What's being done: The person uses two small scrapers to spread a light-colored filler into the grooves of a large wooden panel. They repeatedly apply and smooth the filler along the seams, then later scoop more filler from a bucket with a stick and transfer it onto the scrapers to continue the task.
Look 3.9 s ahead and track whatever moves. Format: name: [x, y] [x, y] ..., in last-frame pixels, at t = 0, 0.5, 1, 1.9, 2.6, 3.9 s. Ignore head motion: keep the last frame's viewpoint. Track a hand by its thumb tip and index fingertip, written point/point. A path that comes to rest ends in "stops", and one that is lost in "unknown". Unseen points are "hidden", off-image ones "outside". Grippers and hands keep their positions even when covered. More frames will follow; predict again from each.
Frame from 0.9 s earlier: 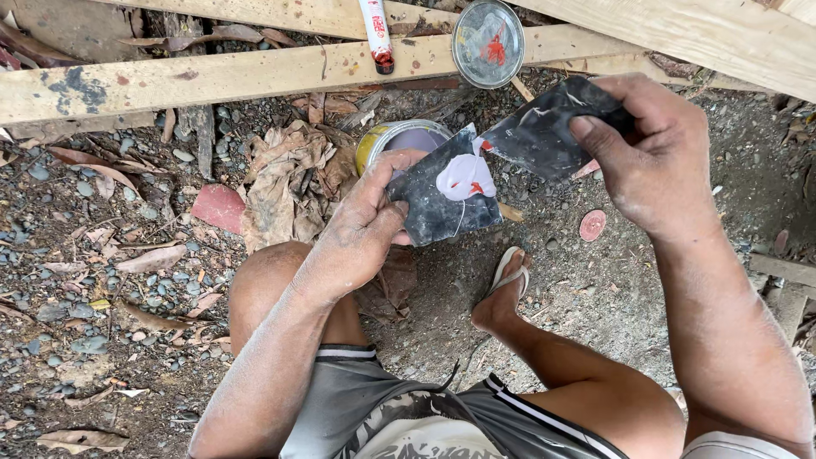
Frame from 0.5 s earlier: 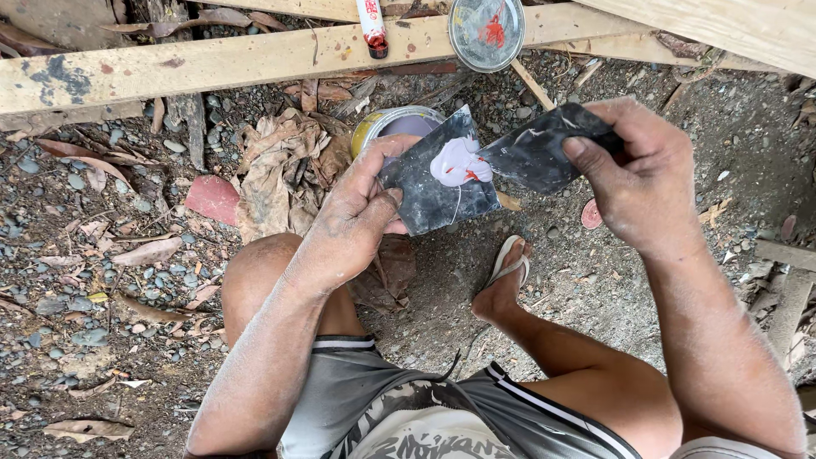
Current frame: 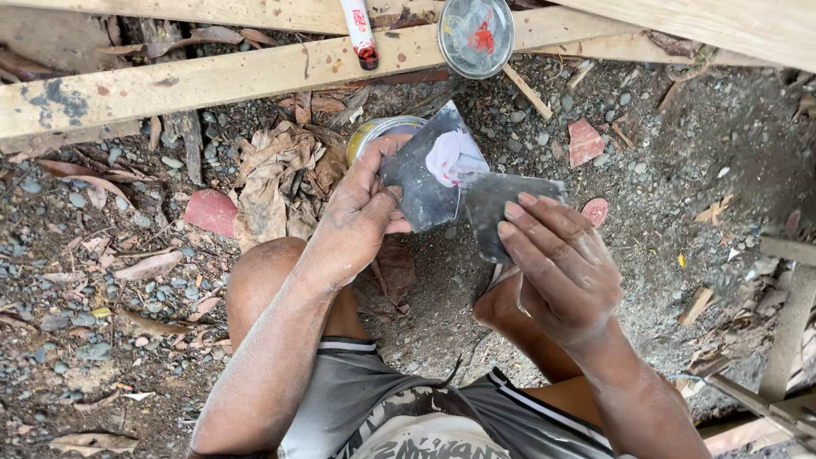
left hand: [396, 199]/[414, 149] [388, 204]/[414, 150] [385, 207]/[414, 160] [393, 198]/[416, 150] [393, 210]/[422, 161] [411, 212]/[435, 172]
right hand: [515, 244]/[495, 227] [493, 225]/[474, 213] [545, 181]/[546, 170] [511, 247]/[490, 236] [601, 220]/[592, 207] [513, 268]/[487, 253]

